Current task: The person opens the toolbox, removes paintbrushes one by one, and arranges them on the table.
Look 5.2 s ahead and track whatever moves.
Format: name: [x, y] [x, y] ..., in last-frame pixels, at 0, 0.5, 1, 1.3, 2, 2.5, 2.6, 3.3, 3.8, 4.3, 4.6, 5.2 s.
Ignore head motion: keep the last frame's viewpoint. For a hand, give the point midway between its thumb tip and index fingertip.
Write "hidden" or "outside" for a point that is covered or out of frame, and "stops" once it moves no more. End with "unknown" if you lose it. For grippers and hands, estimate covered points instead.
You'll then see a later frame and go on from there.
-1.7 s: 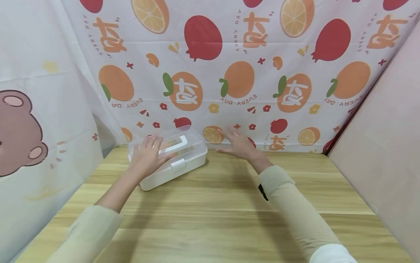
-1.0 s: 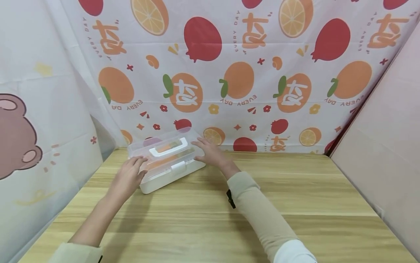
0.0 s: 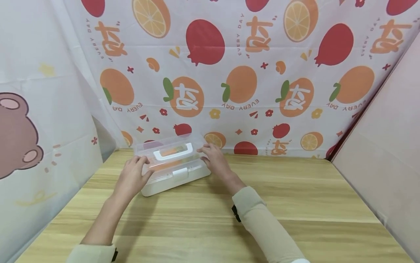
white plastic toolbox with clear lid: [173, 164] [177, 165] [182, 164] [184, 164] [190, 166] [195, 166] [196, 167] [205, 169] [211, 170] [216, 173] [219, 175] [221, 179]
left hand: [139, 168] [142, 169] [146, 167] [150, 167] [159, 169] [163, 166] [164, 166] [172, 168] [178, 166] [182, 169] [185, 173] [186, 178]
right hand: [187, 155] [192, 158] [195, 159] [196, 159] [199, 164] [204, 165] [206, 166] [215, 170] [222, 172] [228, 176] [231, 178] [234, 185]

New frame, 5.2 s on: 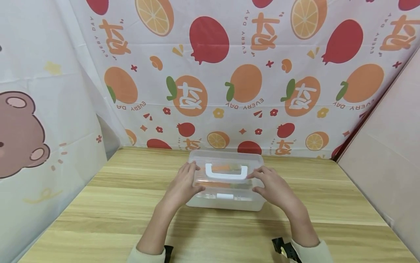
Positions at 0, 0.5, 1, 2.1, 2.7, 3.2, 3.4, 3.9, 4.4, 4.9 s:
left hand: [190, 180] [191, 184] [191, 187] [190, 190] [188, 181] unknown
right hand: [239, 186] [241, 190] [242, 193] [243, 194] [211, 203] [207, 214] [206, 213] [204, 212] [203, 213] [207, 210]

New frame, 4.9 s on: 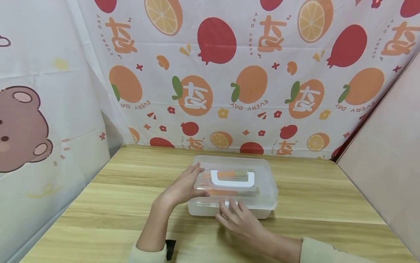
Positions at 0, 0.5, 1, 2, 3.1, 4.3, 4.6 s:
right hand: [214, 215] [213, 217] [219, 213] [248, 196] [251, 181] [251, 164] [252, 158]

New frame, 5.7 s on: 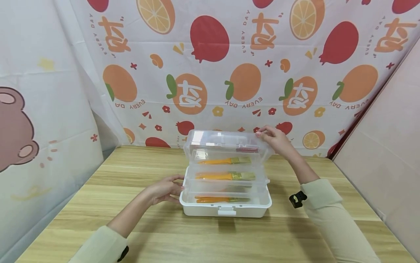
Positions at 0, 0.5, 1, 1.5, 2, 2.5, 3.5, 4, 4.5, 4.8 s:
right hand: [246, 134] [250, 130] [255, 128] [255, 135] [253, 142] [250, 147] [248, 156] [245, 160] [251, 170] [255, 178]

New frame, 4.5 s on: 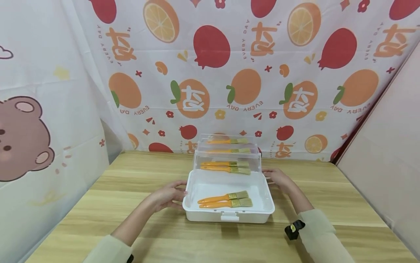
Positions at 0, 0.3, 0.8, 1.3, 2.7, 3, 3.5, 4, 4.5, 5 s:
orange-handled paintbrush: [226, 204] [226, 204] [226, 204] [226, 204] [226, 202] [226, 203] [226, 199] [224, 195] [221, 192] [214, 184]
left hand: [178, 189] [177, 189] [177, 188] [181, 184] [209, 203] [209, 203] [206, 200] [204, 197] [200, 192] [192, 187]
right hand: [252, 172] [256, 181] [255, 188] [256, 188] [254, 187] stops

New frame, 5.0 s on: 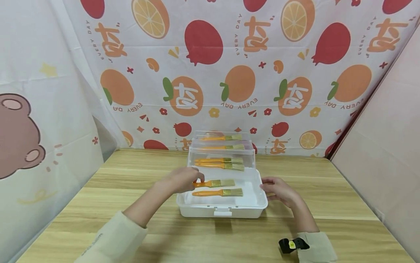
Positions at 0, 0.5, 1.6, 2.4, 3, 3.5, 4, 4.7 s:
orange-handled paintbrush: [209, 183] [197, 179] [172, 187] [158, 179] [162, 185] [166, 187] [169, 188] [170, 192]
left hand: [187, 187] [174, 185] [151, 196] [142, 187] [151, 189] [156, 188] [157, 192] [157, 198]

